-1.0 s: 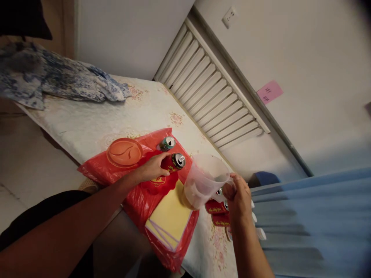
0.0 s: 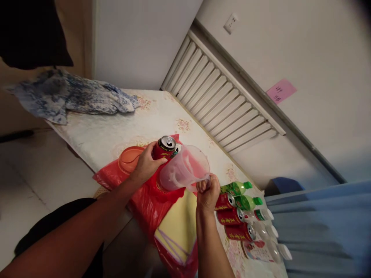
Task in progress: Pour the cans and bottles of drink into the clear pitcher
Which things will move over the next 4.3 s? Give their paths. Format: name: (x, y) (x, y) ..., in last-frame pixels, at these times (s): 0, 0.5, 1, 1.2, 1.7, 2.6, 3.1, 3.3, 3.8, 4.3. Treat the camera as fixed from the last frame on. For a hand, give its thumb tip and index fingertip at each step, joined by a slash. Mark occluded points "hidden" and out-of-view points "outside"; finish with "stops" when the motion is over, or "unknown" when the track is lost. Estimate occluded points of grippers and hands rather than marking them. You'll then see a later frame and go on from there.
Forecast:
red drink can: (164, 149) (153, 165) (198, 224) (215, 252) (237, 268) (257, 254) (252, 249) (253, 248) stops
left hand: (166, 158)/(161, 142) (155, 176)/(147, 157) (191, 236)/(186, 202) (210, 269)/(203, 225) (203, 248)/(205, 221) (193, 210)/(191, 201) stops
right hand: (212, 174)/(207, 177) (214, 177)/(206, 180) (194, 247)/(201, 212) (205, 267)/(210, 230) (226, 268)/(230, 246) (250, 249)/(255, 242) (241, 248)/(248, 248) (242, 248)/(248, 248) (242, 246)/(246, 249) (243, 246)/(247, 250)

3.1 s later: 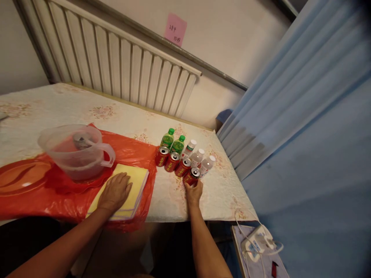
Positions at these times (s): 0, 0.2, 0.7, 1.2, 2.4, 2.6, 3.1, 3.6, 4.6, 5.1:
right hand: (187, 182)/(194, 178) (188, 181)/(195, 177) (189, 179)/(194, 179) (189, 179)/(194, 180) (190, 181)/(194, 180) (190, 180)/(194, 180) (190, 180)/(194, 180) (193, 183)/(195, 183) (157, 174)/(158, 166) (163, 175)/(162, 171)

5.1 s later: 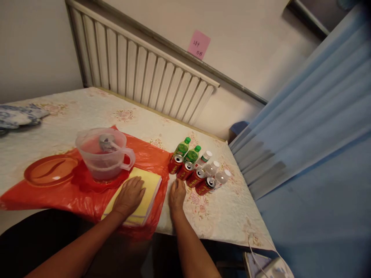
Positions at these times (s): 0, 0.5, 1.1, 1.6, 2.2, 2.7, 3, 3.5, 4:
right hand: (176, 183)/(175, 179) (182, 185)/(181, 180) (183, 187)/(182, 182) (194, 193)/(196, 186) (192, 192)/(195, 185) (201, 199)/(201, 194) (205, 198)/(206, 192) stops

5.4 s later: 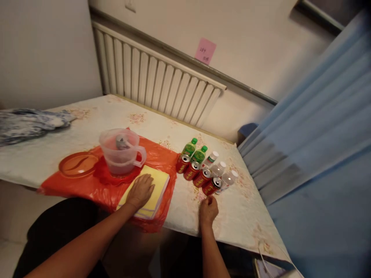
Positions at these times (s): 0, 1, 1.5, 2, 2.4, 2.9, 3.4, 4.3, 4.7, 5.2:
clear plastic pitcher: (120, 151) (120, 151) (120, 151) (120, 151) (120, 151) (120, 151) (120, 151) (119, 139) (134, 131) (140, 142)
green drink can: (121, 143) (121, 143) (131, 142) (141, 141) (165, 165) (153, 184) (151, 190) (146, 191) (137, 173) (127, 160)
left hand: (152, 184)/(154, 181) (151, 189)/(154, 186) (154, 191)/(155, 186) (153, 189)/(155, 185) (150, 190)/(154, 177) (148, 198)/(150, 176) (141, 202)/(148, 181) (131, 205)/(143, 186) (125, 185)/(135, 169) (118, 168)/(123, 155)
right hand: (208, 199)/(206, 196) (157, 156)/(157, 155) unknown

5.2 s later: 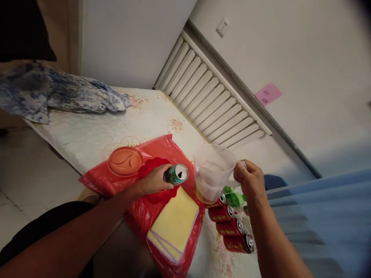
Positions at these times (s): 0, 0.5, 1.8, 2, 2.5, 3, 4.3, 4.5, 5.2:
clear plastic pitcher: (213, 174) hidden (203, 173) stops
green drink can: (176, 175) (171, 168) stops
left hand: (172, 186)/(177, 171) (168, 178)/(172, 163) stops

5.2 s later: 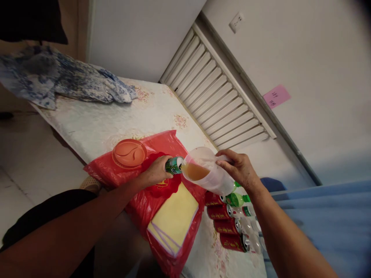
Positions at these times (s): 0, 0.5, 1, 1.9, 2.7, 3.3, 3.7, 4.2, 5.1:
clear plastic pitcher: (208, 171) (207, 171) (207, 171) (207, 171) (204, 172) (204, 166) (187, 161) (179, 166) (185, 169)
green drink can: (174, 165) (174, 165) (174, 166) (174, 166) (173, 165) (171, 156) (164, 147) (153, 149) (189, 230)
left hand: (170, 175)/(175, 161) (170, 175)/(175, 161) (170, 176)/(174, 162) (169, 176)/(174, 163) (169, 176)/(174, 162) (170, 166)/(170, 151) (165, 157)/(163, 142) (156, 159)/(152, 143) (188, 246)/(184, 216)
right hand: (215, 161)/(216, 159) (215, 161)/(216, 159) (215, 162)/(215, 159) (214, 163)/(215, 159) (218, 162)/(219, 162) (244, 159)/(236, 167) (218, 161)/(217, 174) (207, 171)/(201, 175) (188, 250)/(196, 217)

